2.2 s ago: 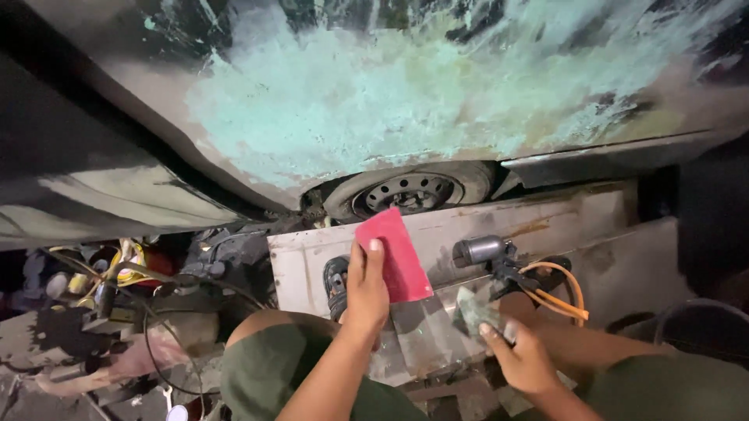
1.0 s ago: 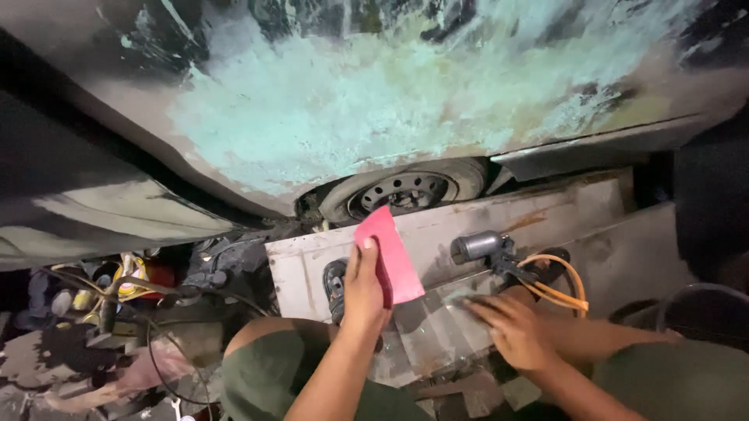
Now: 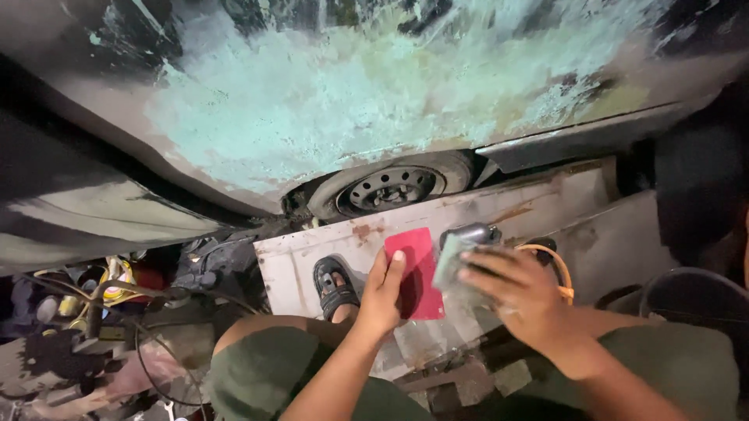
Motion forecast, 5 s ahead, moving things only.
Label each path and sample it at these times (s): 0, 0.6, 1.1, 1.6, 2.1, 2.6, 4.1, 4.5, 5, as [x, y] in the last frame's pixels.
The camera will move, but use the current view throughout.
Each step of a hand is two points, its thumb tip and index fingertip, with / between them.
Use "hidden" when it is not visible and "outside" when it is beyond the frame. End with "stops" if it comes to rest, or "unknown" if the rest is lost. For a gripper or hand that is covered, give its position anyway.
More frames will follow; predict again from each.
red plastic spreader: [414, 274] [444, 295] [376, 290] [413, 324] [387, 295] [416, 328] [371, 295] [436, 302] [418, 325]
metal putty scraper: [463, 269] [461, 279] [501, 268] [461, 318] [474, 322] [491, 282] [475, 325] [484, 294] [473, 295]
left hand: [401, 252]/[394, 243] [413, 294]/[439, 292] [372, 280]/[369, 284] [391, 294]/[401, 281] [376, 309]/[375, 299] [399, 341]/[401, 331] [352, 306]/[359, 287] [411, 320]/[424, 314] [398, 297]/[415, 294]
right hand: [470, 291]/[463, 268] [466, 303]/[457, 287] [513, 285]/[528, 300] [470, 338]/[450, 324] [496, 343]/[478, 324] [510, 312]/[502, 277] [487, 339]/[484, 335] [494, 288]/[490, 289] [494, 312]/[477, 295]

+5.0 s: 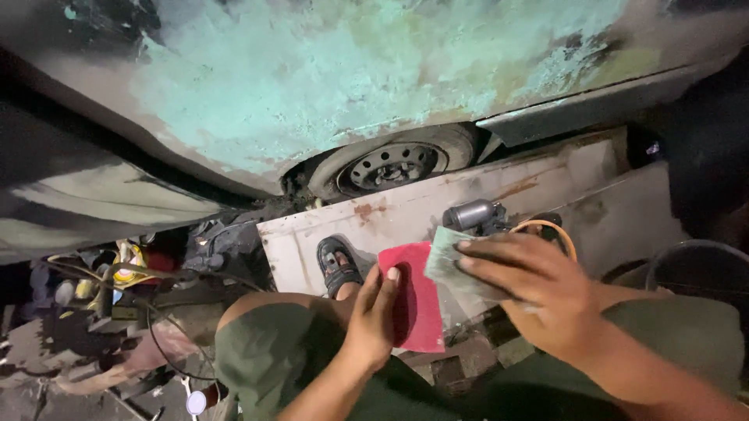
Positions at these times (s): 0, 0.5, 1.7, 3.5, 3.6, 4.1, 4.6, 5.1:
red plastic spreader: [413, 297] [350, 262] [388, 272] [183, 110] [159, 101] [226, 127] [209, 139] [174, 97]
metal putty scraper: [463, 264] [453, 300] [421, 265] [487, 211] [478, 214] [381, 185] [320, 121] [281, 43]
left hand: [392, 270]/[410, 267] [320, 259]/[322, 243] [370, 250]/[370, 247] [161, 113]/[156, 122] [133, 104]/[136, 110] [207, 124]/[198, 130] [188, 138]/[169, 142] [161, 109]/[141, 111]
right hand: [485, 281]/[466, 264] [478, 313]/[441, 305] [429, 285]/[412, 274] [530, 235]/[496, 216] [518, 238]/[487, 221] [400, 191]/[402, 188] [326, 126]/[347, 127] [285, 37]/[306, 45]

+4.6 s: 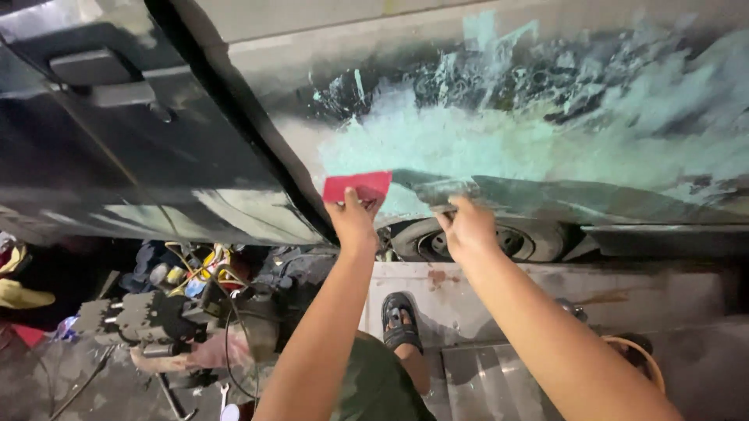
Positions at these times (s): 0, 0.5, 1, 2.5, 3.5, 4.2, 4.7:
red plastic spreader: [357, 188] [348, 155] [385, 166] [378, 179] [348, 147] [380, 233] [359, 156]
metal putty scraper: [445, 193] [449, 136] [472, 155] hidden [491, 140] [473, 239] [460, 143]
left hand: [345, 185]/[325, 183] [340, 162]/[320, 159] [380, 166]/[364, 162] [369, 181]/[365, 180] [343, 160]/[361, 139] [374, 233]/[368, 229] [344, 154]/[346, 154]
right hand: [451, 199]/[464, 202] [458, 134]/[464, 139] [459, 168]/[474, 171] [496, 312]/[478, 292] [471, 162]/[461, 141] [471, 243]/[477, 235] [472, 145]/[462, 141]

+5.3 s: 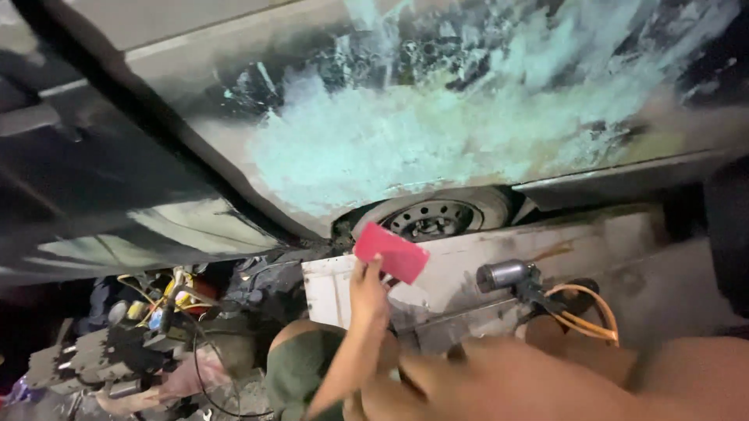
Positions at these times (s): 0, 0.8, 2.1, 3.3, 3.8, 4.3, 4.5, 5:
red plastic spreader: [391, 254] [440, 284] [434, 277] [411, 261] [459, 285] [457, 297] [412, 267] [449, 282]
metal putty scraper: [431, 180] [494, 276] [497, 300] [512, 309] [504, 271] [483, 271] [489, 306] [498, 310]
left hand: [377, 256]/[379, 247] [433, 295]/[436, 300] [429, 286]/[430, 282] [392, 266]/[396, 260] [455, 309]/[455, 290] [437, 288]/[446, 287] [398, 267]/[397, 254] [441, 295]/[437, 279]
right hand: [403, 379]/[380, 359] [501, 270]/[510, 269] [508, 295]/[505, 294] [522, 327]/[511, 309] [516, 271]/[513, 271] [509, 296]/[489, 278] [512, 327]/[484, 314] [510, 321]/[513, 322]

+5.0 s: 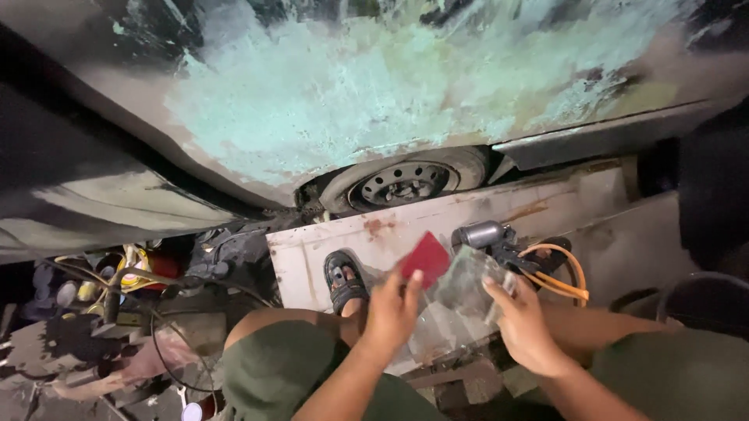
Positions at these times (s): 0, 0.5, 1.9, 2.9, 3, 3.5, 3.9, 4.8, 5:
red plastic spreader: [425, 261] [449, 280] [454, 306] [441, 272] [442, 272] [439, 279] [449, 296] [428, 283] [431, 278]
metal putty scraper: [476, 282] [501, 256] [472, 281] [494, 272] [494, 272] [477, 278] [488, 281] [484, 276] [489, 271]
left hand: [416, 276]/[412, 256] [430, 290]/[443, 270] [437, 287]/[438, 293] [435, 282]/[427, 303] [436, 283]/[431, 301] [442, 293]/[429, 314] [445, 298]/[438, 317] [409, 276]/[401, 266] [413, 272]/[425, 272]
right hand: [489, 293]/[492, 294] [514, 263]/[512, 264] [458, 289]/[466, 266] [496, 261]/[509, 252] [495, 261]/[509, 255] [477, 270]/[494, 255] [494, 268]/[499, 261] [484, 293]/[494, 272] [489, 287]/[496, 272]

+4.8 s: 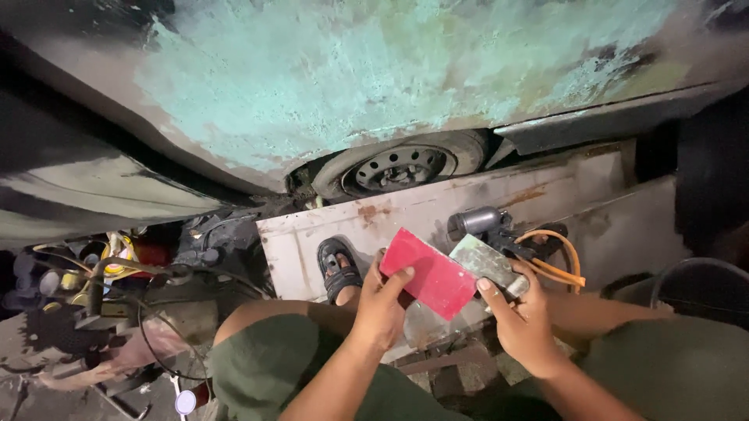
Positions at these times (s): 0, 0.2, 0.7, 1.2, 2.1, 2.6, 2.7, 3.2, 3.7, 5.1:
red plastic spreader: [428, 274] [432, 269] [429, 273] [413, 264] [453, 286] [448, 294] [439, 288] [438, 271] [449, 278] [436, 268]
metal putty scraper: [487, 267] [492, 262] [477, 260] [479, 283] [507, 267] [480, 282] [480, 283] [488, 267] [499, 258] [499, 246]
left hand: [408, 267]/[400, 256] [413, 263]/[425, 262] [408, 260]/[423, 260] [395, 256]/[396, 271] [421, 301]/[444, 285] [438, 278]/[440, 290] [430, 274]/[434, 286] [432, 278]/[430, 271] [431, 291]/[442, 278] [425, 284]/[430, 266]
right hand: [487, 284]/[496, 262] [492, 278]/[499, 263] [490, 277]/[485, 255] [488, 298]/[471, 279] [525, 290]/[515, 265] [504, 300]/[485, 278] [505, 301]/[483, 283] [494, 270]/[494, 260] [505, 258]/[504, 250] [505, 249]/[503, 245]

